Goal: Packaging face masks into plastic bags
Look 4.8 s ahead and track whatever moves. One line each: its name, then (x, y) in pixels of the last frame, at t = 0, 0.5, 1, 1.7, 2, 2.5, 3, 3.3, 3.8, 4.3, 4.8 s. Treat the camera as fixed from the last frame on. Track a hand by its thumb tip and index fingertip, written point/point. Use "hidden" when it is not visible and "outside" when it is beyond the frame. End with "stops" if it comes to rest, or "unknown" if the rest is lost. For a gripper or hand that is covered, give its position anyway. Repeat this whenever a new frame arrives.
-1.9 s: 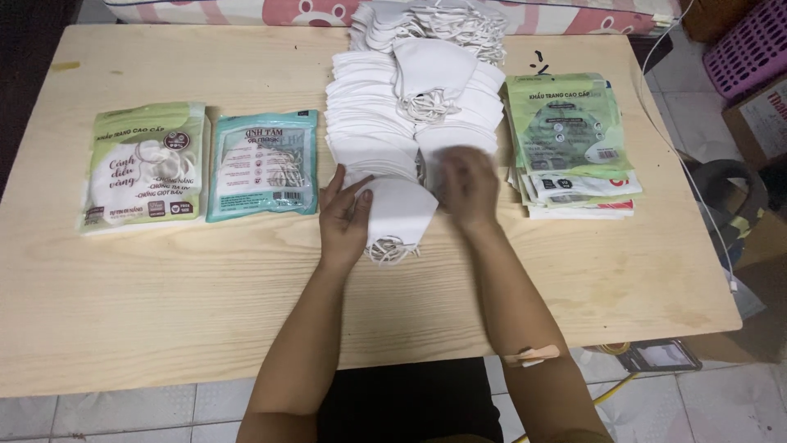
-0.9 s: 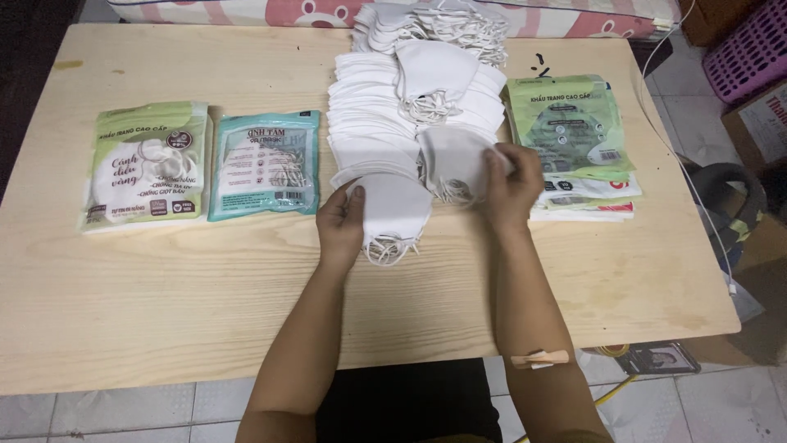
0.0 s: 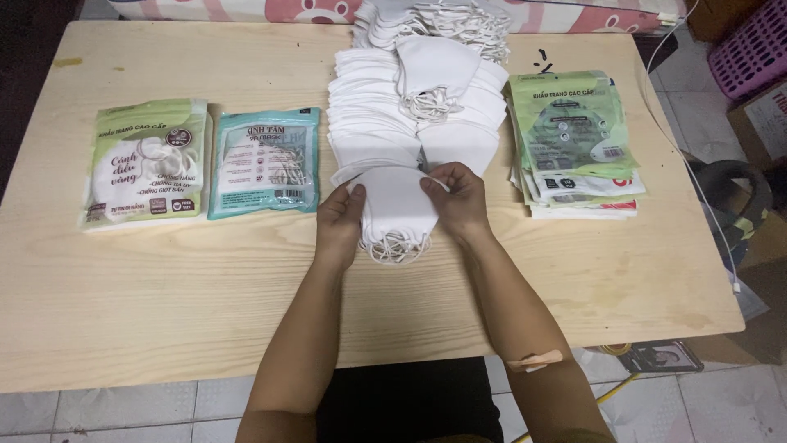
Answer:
white face mask: hidden hidden (454, 145) (446, 158) (450, 162) (427, 190) (402, 207) hidden hidden hidden hidden
white face mask: hidden hidden hidden hidden hidden hidden (456, 146) (451, 155) (463, 154) (405, 204) hidden
left hand: (357, 187)/(365, 179) (356, 184)/(366, 173) (363, 187)/(366, 175) (366, 189)/(368, 176) (364, 187)/(367, 176) (362, 191)/(365, 179) (366, 188)/(369, 177) (368, 189)/(370, 177) (367, 191)/(369, 178) (370, 190)/(369, 177) (374, 192)/(371, 177)
right hand: (424, 180)/(432, 174) (438, 167)/(448, 161) (445, 167)/(444, 160) (468, 163)/(474, 153) (487, 157)/(483, 151) (451, 172)/(457, 160) (427, 179)/(429, 170) (456, 173)/(481, 133) (484, 148)/(492, 150) (423, 182)/(427, 181) (464, 159)/(493, 125)

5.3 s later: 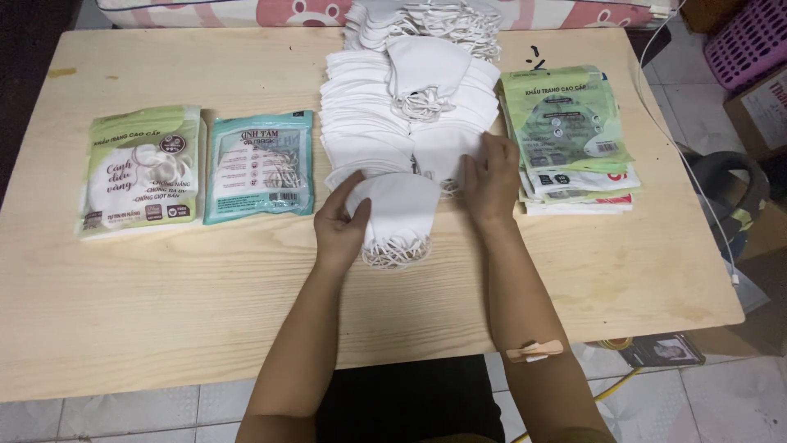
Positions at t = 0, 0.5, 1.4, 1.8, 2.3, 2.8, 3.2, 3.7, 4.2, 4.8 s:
stack of white face masks: (397, 215) (398, 216) (394, 214) (398, 213) (389, 217) (392, 213) (396, 215) (440, 159) stops
bundle of white face masks: hidden hidden hidden hidden hidden hidden (319, 177) (317, 177) (381, 206) (394, 217)
white face mask: (445, 153) (460, 148) (395, 207) hidden hidden hidden hidden hidden hidden hidden
white face mask: hidden hidden (439, 146) (441, 151) (429, 179) (388, 199) hidden hidden hidden hidden
white face mask: hidden hidden hidden hidden hidden hidden hidden hidden (448, 168) (399, 213)
left hand: (368, 202)/(361, 177) (368, 204)/(371, 193) (357, 195)/(363, 188) (357, 193)/(358, 188) (352, 191)/(356, 186) (359, 194)/(359, 183) (282, 195)/(287, 193) (285, 186)/(294, 185) (348, 194)/(352, 179) (358, 194)/(368, 181)
right hand: (468, 156)/(485, 135) (503, 143)/(513, 149) (449, 161)/(455, 151) (457, 164)/(475, 133) (458, 162)/(463, 159) (407, 185)/(412, 180) (388, 218)/(409, 167) (444, 171)/(480, 132) (459, 162)/(474, 151) (402, 192)/(409, 182)

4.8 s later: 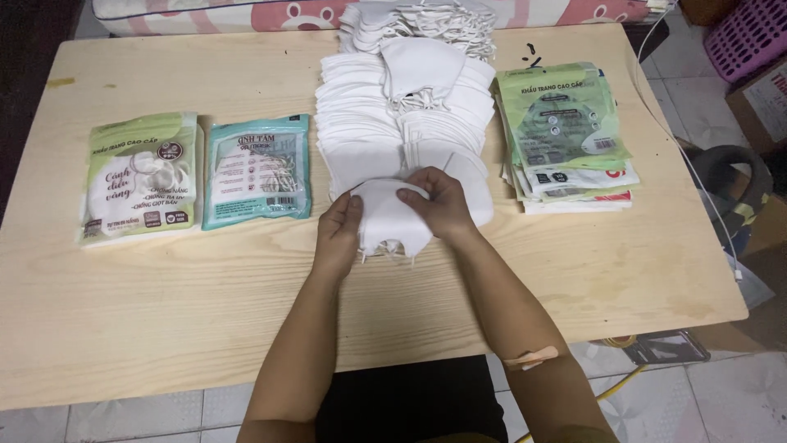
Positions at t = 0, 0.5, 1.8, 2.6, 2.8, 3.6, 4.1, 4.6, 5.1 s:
white face mask: hidden hidden (426, 236) (404, 223) hidden hidden hidden hidden hidden
white face mask: hidden hidden hidden (435, 170) (435, 172) (403, 223) hidden hidden hidden
white face mask: hidden hidden hidden hidden hidden hidden hidden (430, 172) (421, 221)
left hand: (354, 196)/(364, 183) (351, 198)/(359, 183) (366, 205)/(375, 193) (375, 206)/(381, 193) (372, 204)/(377, 193) stops
right hand: (398, 193)/(406, 183) (439, 173)/(447, 157) (421, 213)/(425, 198) (441, 178)/(455, 149) (446, 178)/(454, 157) (406, 206)/(409, 196) (409, 180)/(416, 165) (441, 165)/(446, 158) (416, 196)/(423, 180)

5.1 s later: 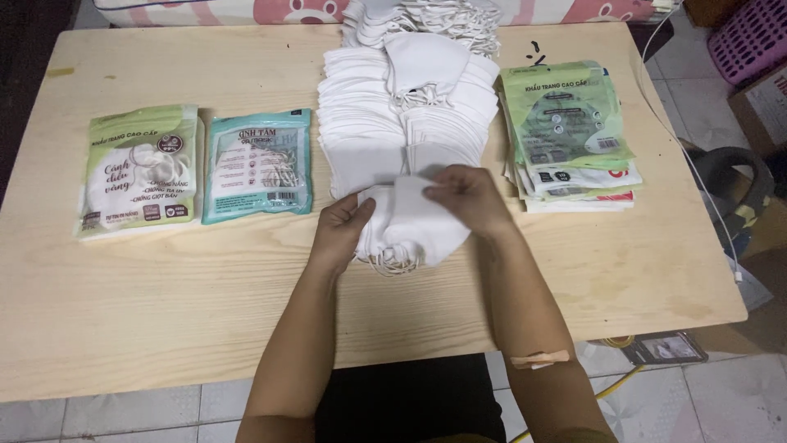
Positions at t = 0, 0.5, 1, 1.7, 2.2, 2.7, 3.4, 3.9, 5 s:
bundle of white face masks: (384, 226) (402, 230) (403, 228) (397, 228) stops
white face mask: (424, 219) (408, 228) hidden hidden hidden hidden hidden hidden hidden
white face mask: hidden hidden (431, 169) (415, 223) (407, 223) hidden hidden hidden hidden
white face mask: hidden hidden hidden hidden hidden (428, 170) (455, 158) (406, 217) hidden
right hand: (419, 194)/(426, 178) (403, 204)/(406, 195) (442, 174)/(453, 155) (416, 202)/(421, 189) (421, 183)/(425, 175) (445, 171)/(452, 156) (493, 149)/(506, 140) (415, 195)/(417, 181) (410, 193)/(412, 181)

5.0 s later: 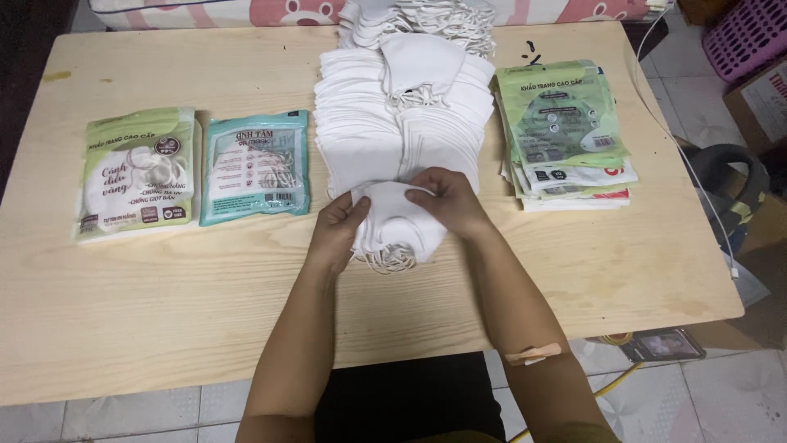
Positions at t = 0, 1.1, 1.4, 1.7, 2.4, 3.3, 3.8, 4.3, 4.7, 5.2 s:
bundle of white face masks: (396, 224) (396, 223) (396, 225) (386, 221) (391, 282) (416, 270) (359, 226) (405, 243) (384, 239) (374, 248)
white face mask: hidden (457, 160) (401, 219) hidden hidden hidden hidden hidden hidden hidden
left hand: (370, 197)/(372, 187) (372, 201)/(369, 189) (377, 199)/(377, 187) (366, 200)/(363, 190) (352, 263)/(372, 255) (379, 281)/(371, 229) (356, 221)/(352, 199) (385, 224)/(380, 208) (354, 199)/(372, 193) (345, 199)/(366, 208)
right hand: (407, 194)/(409, 182) (475, 152)/(495, 147) (402, 215)/(408, 191) (413, 199)/(403, 180) (407, 284)/(414, 244) (417, 288)/(429, 237) (384, 235)/(390, 198) (415, 229)/(412, 204) (382, 247)/(392, 217) (398, 247)/(392, 227)

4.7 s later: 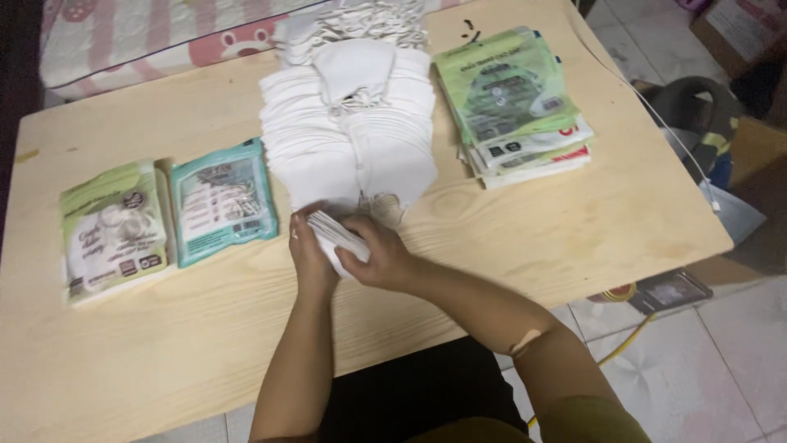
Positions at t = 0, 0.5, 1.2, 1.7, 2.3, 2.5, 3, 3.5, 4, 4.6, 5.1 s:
left hand: (301, 211)/(321, 201) (295, 212)/(322, 217) (293, 211)/(320, 206) (293, 211)/(321, 204) (294, 208)/(320, 204) (296, 212)/(319, 208) (295, 209)/(320, 205) (295, 212)/(319, 206) (294, 211)/(318, 205) (295, 208)/(320, 210) (293, 206)/(318, 213)
right hand: (337, 251)/(339, 220) (353, 248)/(345, 230) (340, 260)/(335, 238) (348, 242)/(334, 229) (351, 243)/(336, 228) (347, 261)/(339, 227) (351, 248)/(337, 233) (346, 254)/(337, 221) (342, 267)/(337, 228) (341, 264)/(335, 226) (348, 244)/(331, 224)

